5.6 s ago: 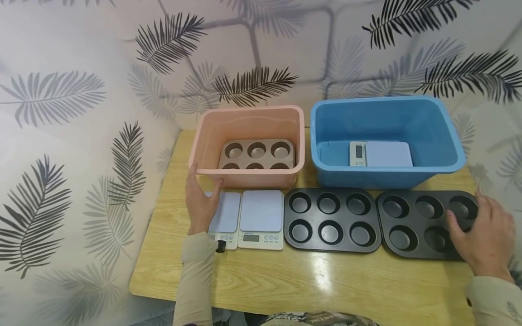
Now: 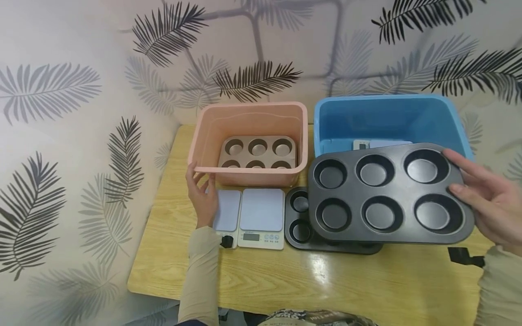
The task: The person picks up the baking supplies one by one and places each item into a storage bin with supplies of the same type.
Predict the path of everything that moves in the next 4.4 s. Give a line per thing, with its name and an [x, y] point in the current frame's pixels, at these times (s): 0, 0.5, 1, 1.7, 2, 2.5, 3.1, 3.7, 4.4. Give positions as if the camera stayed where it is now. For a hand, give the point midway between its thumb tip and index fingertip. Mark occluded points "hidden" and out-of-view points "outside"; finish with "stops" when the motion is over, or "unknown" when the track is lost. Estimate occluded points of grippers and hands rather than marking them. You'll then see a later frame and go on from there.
dark gray six-cup muffin pan: [386, 194] [350, 176] [329, 161] [299, 143] [286, 140] [266, 135] [255, 138] [246, 143] [255, 155]
right hand: [435, 169] [399, 158] [378, 148] [344, 130] [328, 125] [308, 120] [289, 122] [273, 123] [277, 128]

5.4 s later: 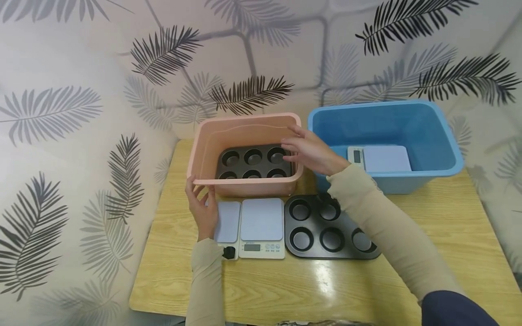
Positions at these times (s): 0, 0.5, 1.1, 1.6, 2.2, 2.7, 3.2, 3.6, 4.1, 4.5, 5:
right hand: [285, 134] [297, 139] [325, 148] [338, 166] [351, 185] [359, 190] [376, 187] [382, 188] [386, 189] [385, 193] [380, 197]

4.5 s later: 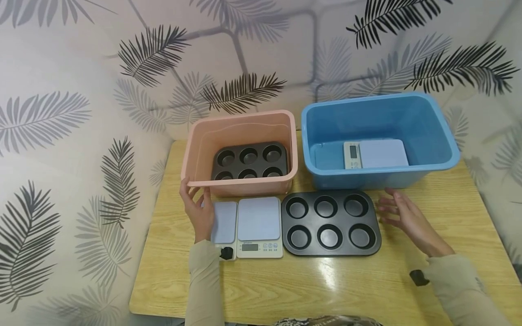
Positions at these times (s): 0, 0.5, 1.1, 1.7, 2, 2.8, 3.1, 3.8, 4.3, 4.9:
dark gray six-cup muffin pan: [329, 223] [329, 223] [329, 223] [334, 224] [333, 227] [333, 226] [334, 228] [333, 226] [323, 213] [304, 182]
right hand: [381, 188] [376, 193] [371, 197] [362, 200] [360, 202] [361, 207] [363, 206] [369, 202] [365, 191] [348, 164]

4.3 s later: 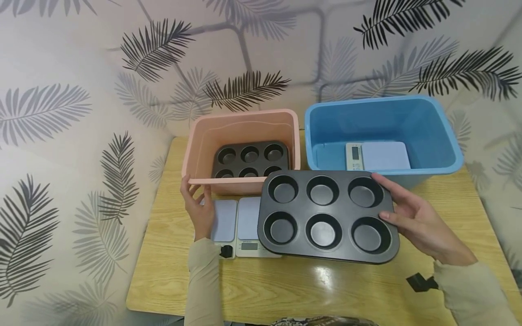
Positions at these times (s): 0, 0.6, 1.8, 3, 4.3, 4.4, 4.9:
dark gray six-cup muffin pan: [325, 214] [307, 183] [252, 143] [239, 151] [250, 164] stops
right hand: [368, 193] [352, 165] [288, 121] [267, 128] [260, 143] [261, 142] [267, 137]

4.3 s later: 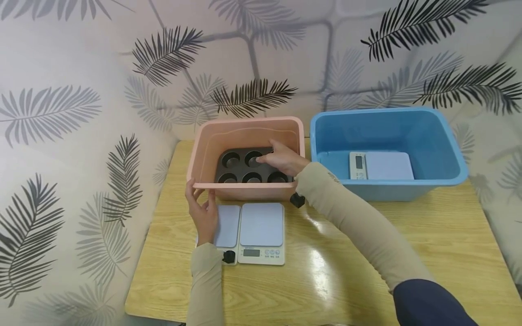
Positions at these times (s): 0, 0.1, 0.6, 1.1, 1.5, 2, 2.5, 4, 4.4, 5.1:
left hand: [210, 181] [210, 181] [209, 181] [210, 181] [210, 181] [209, 182] [204, 188] [211, 199] [209, 200] [204, 202]
right hand: [265, 149] [266, 148] [273, 143] [277, 142] [284, 141] [290, 146] [302, 148] [346, 156] [357, 153] [382, 153]

